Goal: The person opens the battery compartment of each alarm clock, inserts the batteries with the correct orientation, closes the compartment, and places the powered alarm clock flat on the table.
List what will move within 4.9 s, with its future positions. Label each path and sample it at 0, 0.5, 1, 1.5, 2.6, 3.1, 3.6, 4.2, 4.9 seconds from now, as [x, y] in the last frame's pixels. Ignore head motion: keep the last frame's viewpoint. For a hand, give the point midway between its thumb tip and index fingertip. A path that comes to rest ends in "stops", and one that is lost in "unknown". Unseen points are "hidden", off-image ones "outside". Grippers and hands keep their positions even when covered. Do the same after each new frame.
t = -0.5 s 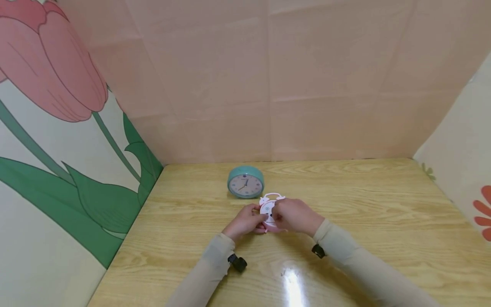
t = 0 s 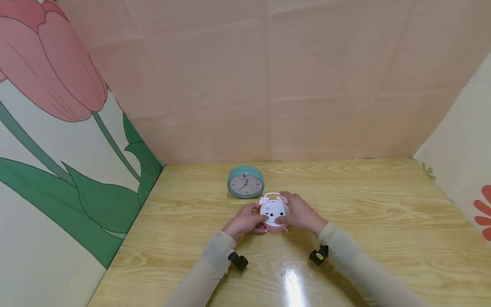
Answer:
left hand: [276, 215] [276, 215] [272, 213] [271, 215] [275, 220] [275, 218] [279, 208] [278, 207] [270, 205]

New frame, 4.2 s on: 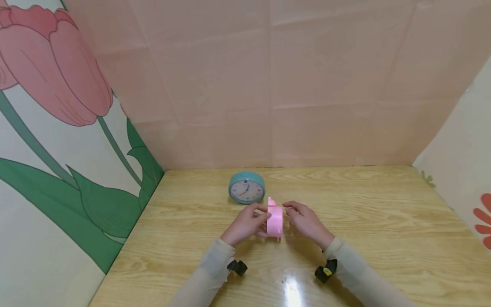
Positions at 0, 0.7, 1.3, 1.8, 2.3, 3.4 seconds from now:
pink twin-bell alarm clock: [275, 219] [273, 218] [277, 220] [288, 213] [294, 205] [295, 204]
teal round alarm clock: [246, 188] [246, 188] [246, 188] [246, 188] [247, 188] [249, 199]
left hand: [279, 213] [271, 210] [262, 211] [238, 191] [242, 184] [245, 195]
right hand: [294, 207] [289, 213] [293, 210] [304, 203] [310, 196] [312, 197]

